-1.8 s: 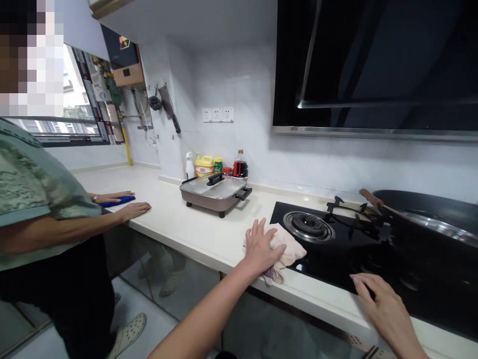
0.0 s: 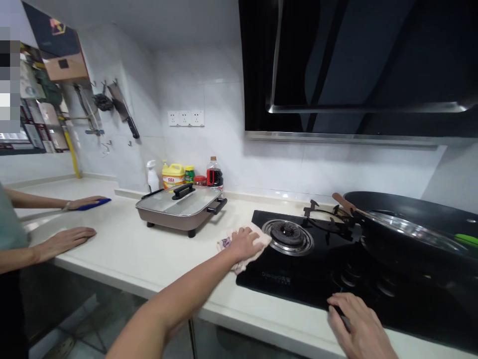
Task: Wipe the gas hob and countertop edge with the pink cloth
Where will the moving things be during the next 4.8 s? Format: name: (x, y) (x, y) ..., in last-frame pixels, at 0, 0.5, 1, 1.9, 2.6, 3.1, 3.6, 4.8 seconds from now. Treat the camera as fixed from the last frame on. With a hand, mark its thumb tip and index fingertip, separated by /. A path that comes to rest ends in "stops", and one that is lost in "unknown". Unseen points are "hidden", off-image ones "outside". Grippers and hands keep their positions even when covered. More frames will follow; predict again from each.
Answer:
pink cloth: (244, 246) (220, 240) (246, 218) (228, 282) (219, 231) (214, 272) (178, 270) (303, 329)
left hand: (263, 245)/(259, 239) (237, 233)/(233, 228) (263, 214)/(260, 211) (249, 287)/(250, 273) (239, 223)/(237, 224) (238, 261)/(237, 261) (203, 256)/(201, 244) outside/(318, 327)

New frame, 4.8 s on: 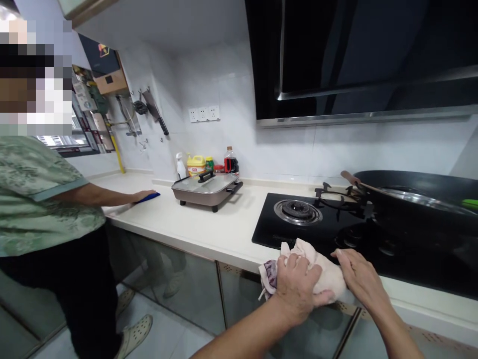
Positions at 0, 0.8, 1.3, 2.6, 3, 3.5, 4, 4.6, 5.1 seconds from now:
pink cloth: (305, 272) (238, 257) (315, 280) (397, 306) outside outside (473, 283) (381, 264) (312, 249)
left hand: (333, 298)/(318, 272) (247, 268)/(246, 253) (340, 304)/(334, 276) (262, 234)/(258, 228) stops
right hand: (337, 253)/(330, 258) (332, 253)/(328, 260) (347, 257)/(336, 252) (378, 307)/(369, 278) outside/(461, 301) unknown

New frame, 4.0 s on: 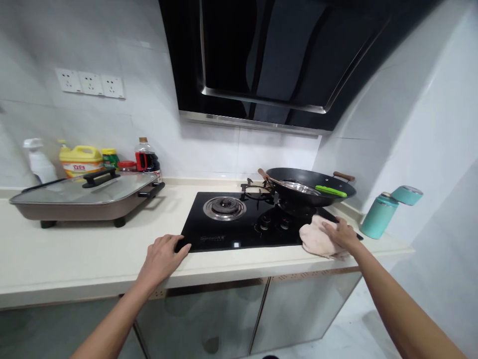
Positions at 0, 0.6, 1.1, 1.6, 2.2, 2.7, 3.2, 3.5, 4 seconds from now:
pink cloth: (321, 238) (283, 242) (237, 247) (313, 238) (296, 222) (295, 224) (279, 215) (276, 214) (241, 221)
right hand: (323, 220)/(334, 218) (276, 240)/(282, 230) (230, 247)/(229, 236) (310, 229)/(313, 231) (295, 214)/(298, 214) (296, 219)/(292, 214) (280, 212)/(279, 210) (276, 213)/(274, 210) (233, 223)/(237, 216)

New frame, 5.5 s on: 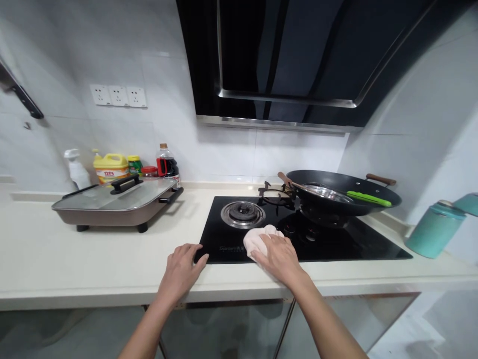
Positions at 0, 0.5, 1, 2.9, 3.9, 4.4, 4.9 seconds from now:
pink cloth: (262, 243) (329, 253) hidden (328, 286) (426, 293) (385, 321) (387, 302)
right hand: (255, 251)/(260, 238) (323, 254)/(326, 244) unknown

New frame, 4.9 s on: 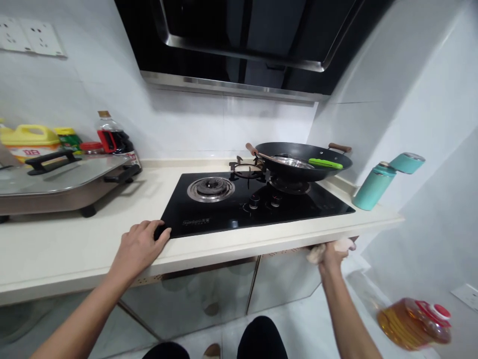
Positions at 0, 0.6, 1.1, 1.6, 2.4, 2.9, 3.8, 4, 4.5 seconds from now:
pink cloth: (332, 249) (266, 271) (175, 289) (238, 274) (286, 235) (206, 248) (227, 250) (210, 257) (84, 284)
left hand: (169, 230)/(165, 226) (170, 231)/(168, 227) (172, 232)/(169, 228) (171, 233)/(170, 228) (168, 233)/(168, 228) (166, 231)/(165, 227) (244, 269)/(239, 249) (225, 273)/(220, 247) (78, 317)/(89, 262)
right hand: (328, 234)/(340, 237) (254, 261)/(274, 255) (159, 312)/(156, 289) (235, 287)/(231, 274) (281, 244)/(291, 227) (189, 257)/(202, 237) (254, 222)/(251, 221) (253, 224)/(252, 221) (251, 226)/(250, 221)

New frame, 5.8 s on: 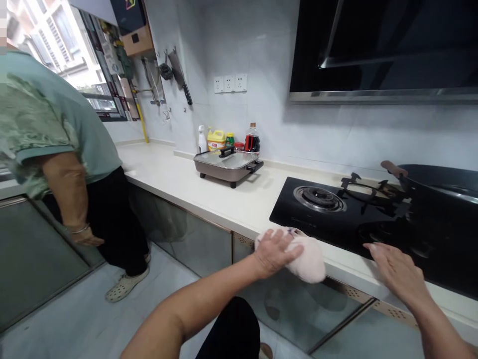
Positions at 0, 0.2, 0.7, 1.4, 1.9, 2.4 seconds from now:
pink cloth: (296, 253) (242, 229) (231, 220) (231, 211) (257, 193) (266, 192)
left hand: (289, 255)/(299, 249) (239, 237)/(244, 223) (231, 229)/(233, 207) (238, 213)/(235, 201) (269, 190)/(265, 186) (277, 190)/(277, 189)
right hand: (372, 248)/(362, 247) (369, 249)/(361, 248) (366, 249)/(360, 248) (373, 264)/(372, 251) (380, 267)/(380, 260) (391, 266)/(387, 264)

